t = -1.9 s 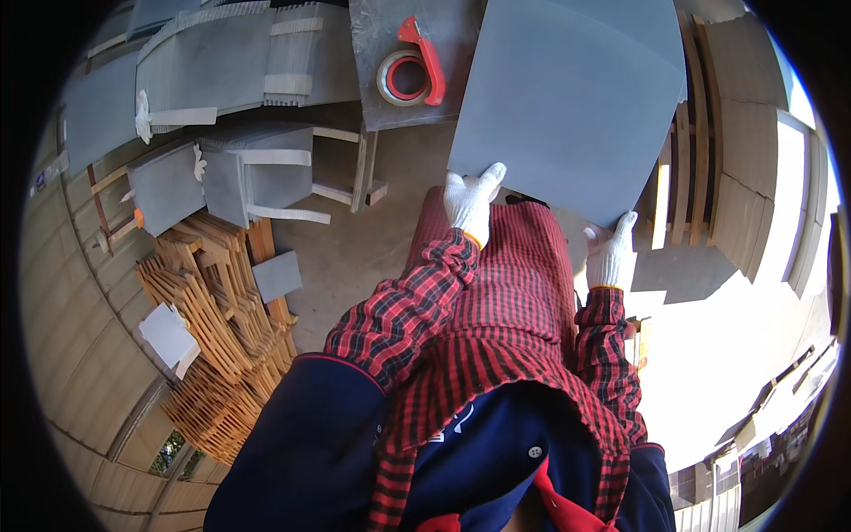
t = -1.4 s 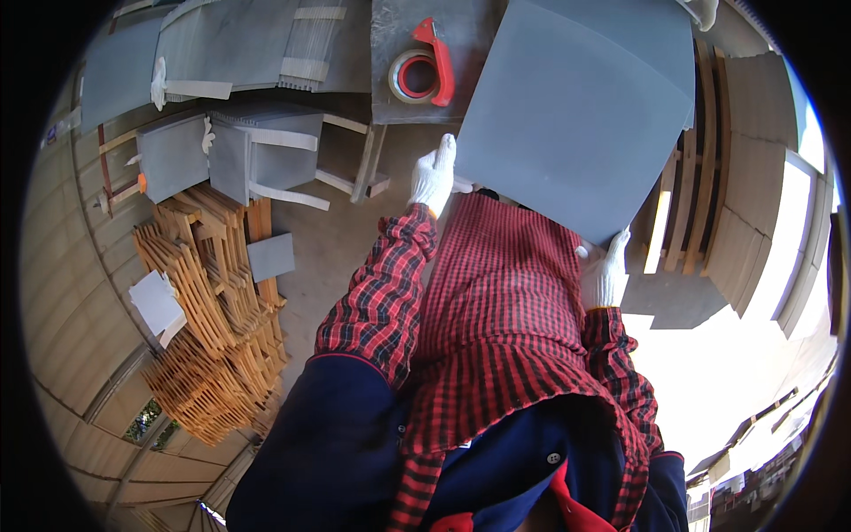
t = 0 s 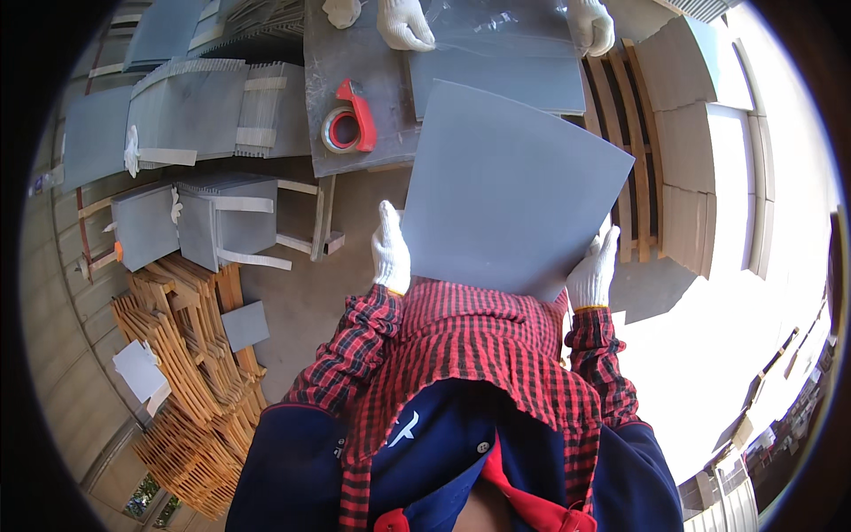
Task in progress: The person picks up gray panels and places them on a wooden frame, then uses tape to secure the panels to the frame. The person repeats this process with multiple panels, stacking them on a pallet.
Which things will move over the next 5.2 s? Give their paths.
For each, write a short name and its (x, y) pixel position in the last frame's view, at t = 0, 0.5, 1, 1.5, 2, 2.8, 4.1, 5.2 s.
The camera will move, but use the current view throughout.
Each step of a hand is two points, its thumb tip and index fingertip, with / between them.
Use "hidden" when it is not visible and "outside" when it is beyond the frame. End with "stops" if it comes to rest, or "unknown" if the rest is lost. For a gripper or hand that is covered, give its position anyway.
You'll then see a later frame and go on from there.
gray square panel: (512, 193) (542, 200) (522, 259) (474, 327) (498, 240) (494, 73) (482, 40) (486, 39)
left hand: (389, 214)/(388, 205) (408, 213)/(402, 186) (383, 227)/(398, 221) (388, 244)/(403, 255) (403, 169)/(400, 131) (406, 72)/(404, 53) (414, 72)/(391, 57) (456, 102)/(424, 98)
right hand: (619, 229)/(589, 219) (643, 270)/(610, 246) (589, 301)/(593, 287) (553, 333)/(562, 337) (648, 260)/(642, 226) (608, 87)/(593, 89) (582, 53)/(585, 59) (576, 61)/(572, 75)

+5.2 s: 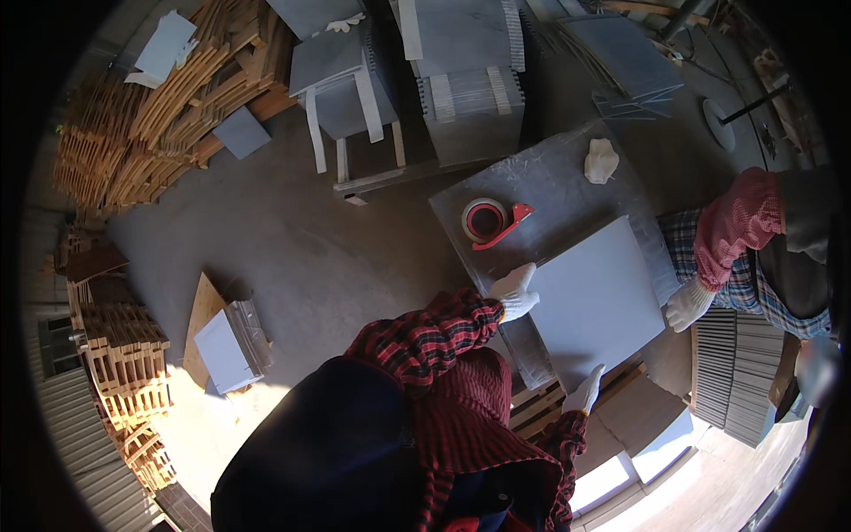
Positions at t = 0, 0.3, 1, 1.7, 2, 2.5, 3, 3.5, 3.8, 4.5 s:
gray square panel: hidden hidden (344, 109) (344, 109) (344, 109) (344, 109) (347, 119) (345, 110) (348, 126) (338, 163)
left hand: (534, 297)/(527, 263) (542, 288)/(530, 269) (363, 274)/(367, 272) (319, 217)/(328, 219) (328, 169)/(336, 172) (319, 127)/(306, 131) (315, 134)/(313, 133) (317, 119)/(310, 122) (322, 151)/(318, 150) (301, 172)/(307, 165)
right hand: (602, 363)/(590, 358) (603, 356)/(593, 357) (516, 380)/(524, 389) (386, 215)/(392, 219) (355, 171)/(361, 175) (371, 116)/(389, 120) (398, 121)/(399, 107) (378, 106)/(389, 108) (379, 131)/(390, 126) (395, 172)/(396, 171)

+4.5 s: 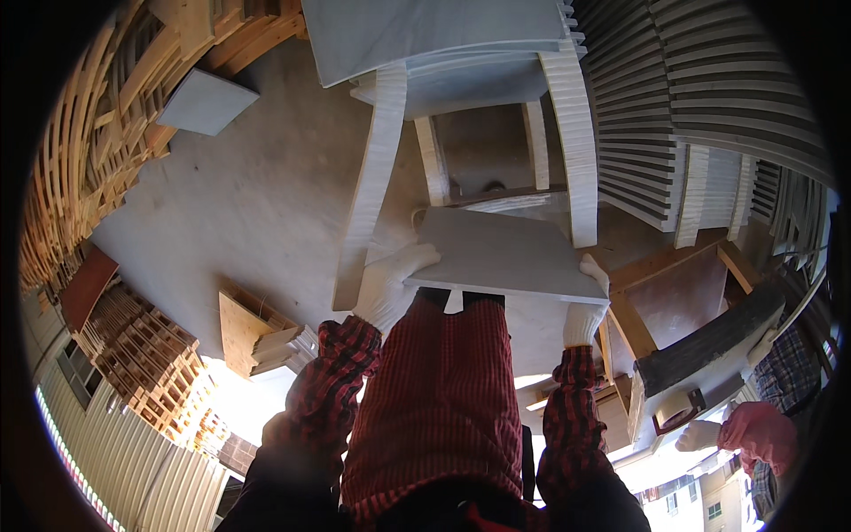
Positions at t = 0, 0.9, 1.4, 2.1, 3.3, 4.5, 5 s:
gray square panel: (500, 255) (475, 176) (425, 44) (413, 29) (430, 64) (407, 50) (407, 45)
left hand: (424, 272)/(434, 256) (308, 126)/(318, 118) (305, 3)/(317, 23) (315, 2)/(321, 18) (318, 139)/(364, 151) (288, 142)/(350, 130) (283, 145)/(347, 127)
right hand: (589, 274)/(585, 263) (621, 110)/(632, 117) outside outside outside outside (487, 33)/(510, 0)

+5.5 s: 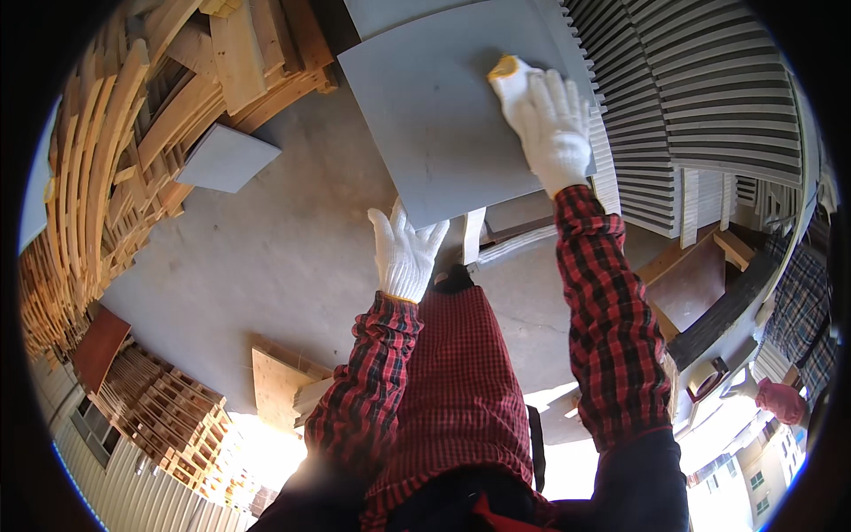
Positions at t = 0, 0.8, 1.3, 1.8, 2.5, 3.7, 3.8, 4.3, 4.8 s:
gray square panel: (468, 113) (470, 108) (469, 111) (468, 110) (469, 117) (485, 336) (528, 405) (583, 491) (644, 466)
loose white work glove: (515, 85) (424, 201) (405, 57) (528, 191) (574, 88) outside stops
left hand: (370, 210)/(417, 189) (367, 204)/(425, 193) (373, 210)/(431, 195) (376, 213)/(428, 196) (429, 196)/(445, 202) (337, 349)/(346, 328) (392, 412)/(392, 386) (564, 494)/(549, 476) (645, 466)/(631, 455)
right hand: (520, 114)/(527, 83) (455, 220)/(446, 187) (427, 83)/(430, 52) (550, 198)/(533, 175) (563, 113)/(576, 86) (586, 404)/(557, 402) (588, 449)/(566, 443) (571, 513)/(564, 503) (619, 492)/(614, 482)

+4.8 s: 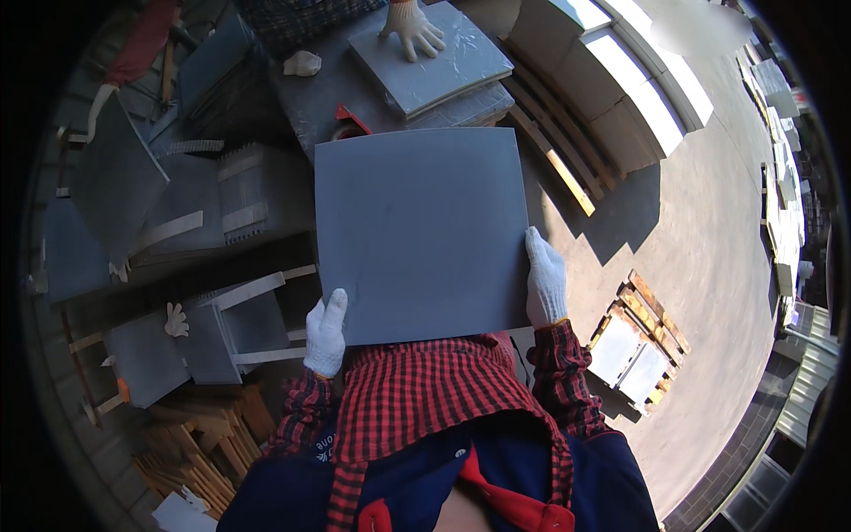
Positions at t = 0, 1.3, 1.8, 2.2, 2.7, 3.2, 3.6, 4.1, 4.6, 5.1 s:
gray square panel: (423, 235) (490, 103) (486, 90) (488, 86) (488, 31) (496, 67) (456, 71) (428, 71) (419, 74) (423, 69)
left hand: (337, 292)/(353, 295) (438, 143)/(430, 157) (442, 130)/(443, 153) (443, 133)/(449, 156) (407, 73)/(411, 66) (392, 81)/(391, 64) (386, 76)/(385, 73) (369, 78)/(355, 88) (363, 82)/(352, 90) (401, 125)/(373, 142)
right hand: (531, 237)/(515, 245) (563, 53)/(545, 71) (549, 49)/(534, 64) (564, 55)/(544, 73) (585, 1)/outside (568, 18)/(547, 19) (514, 47)/(515, 63) (484, 39)/(487, 57) (475, 48)/(477, 61) (486, 43)/(492, 37)

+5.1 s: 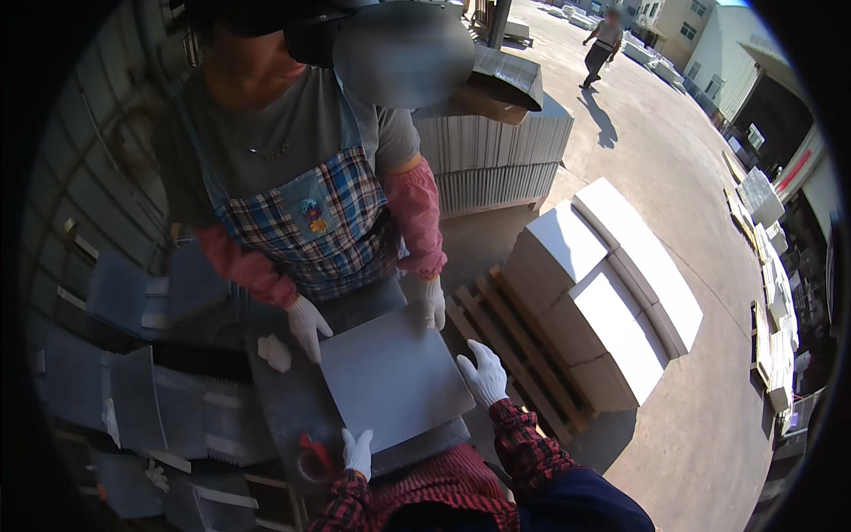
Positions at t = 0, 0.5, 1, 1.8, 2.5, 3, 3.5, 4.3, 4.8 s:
stack of gray panels: hidden hidden (398, 378) (341, 412) (354, 410) (361, 415) (353, 399) (325, 414) (317, 420)
left hand: (369, 432)/(345, 428) (374, 425)/(346, 425) (376, 423)/(346, 415) (327, 419)/(348, 407) (334, 415)/(357, 416) (334, 419)/(362, 419) (339, 419)/(365, 413) (383, 463)/(383, 435) (362, 463)/(369, 448)
right hand: (461, 360)/(471, 345) (455, 374)/(457, 382) (451, 381)/(463, 381) (354, 445)/(389, 418) (428, 430)/(410, 413) (427, 437)/(409, 415) (419, 418)/(401, 399) (388, 451)/(394, 420) (371, 460)/(371, 434)

